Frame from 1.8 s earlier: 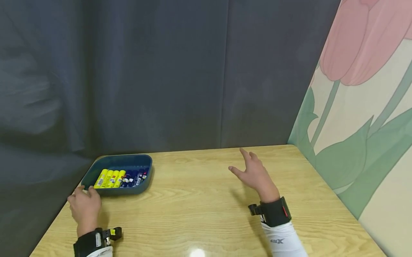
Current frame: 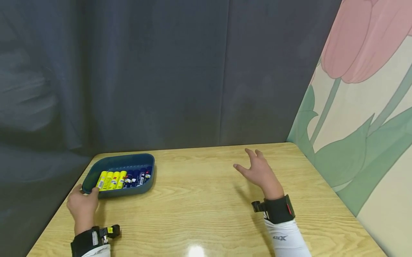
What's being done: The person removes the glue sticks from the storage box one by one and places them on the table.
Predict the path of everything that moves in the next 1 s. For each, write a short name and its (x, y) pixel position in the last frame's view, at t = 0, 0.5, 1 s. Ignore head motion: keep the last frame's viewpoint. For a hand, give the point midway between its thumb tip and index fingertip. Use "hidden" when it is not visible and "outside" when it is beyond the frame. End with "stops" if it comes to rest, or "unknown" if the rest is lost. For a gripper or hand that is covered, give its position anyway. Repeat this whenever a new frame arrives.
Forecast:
right hand: (246, 157) (237, 152) (231, 155)

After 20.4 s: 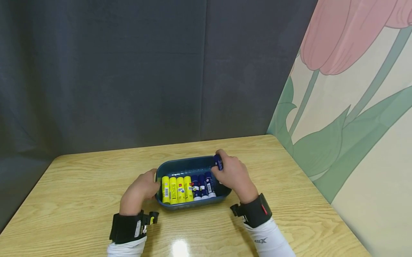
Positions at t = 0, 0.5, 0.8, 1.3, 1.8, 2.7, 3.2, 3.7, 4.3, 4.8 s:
dark blue glue stick: (219, 163) (222, 162) (224, 161) (227, 160) (229, 160) (233, 161) (233, 163) (234, 167) (235, 170) (235, 172)
right hand: (220, 160) (222, 159) (224, 158) (226, 157) (229, 156) (234, 158) (236, 161) (236, 165) (238, 169) (238, 171)

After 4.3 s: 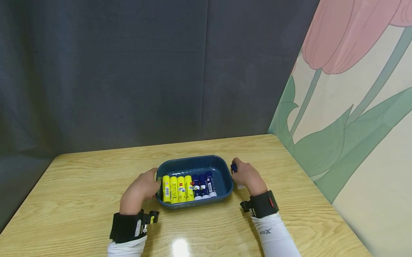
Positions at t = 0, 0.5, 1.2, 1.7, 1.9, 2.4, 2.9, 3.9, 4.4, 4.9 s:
right hand: (239, 169) (239, 170) (238, 172) (238, 172) (238, 172) (239, 171) (240, 170) (238, 163) (229, 159) (220, 165)

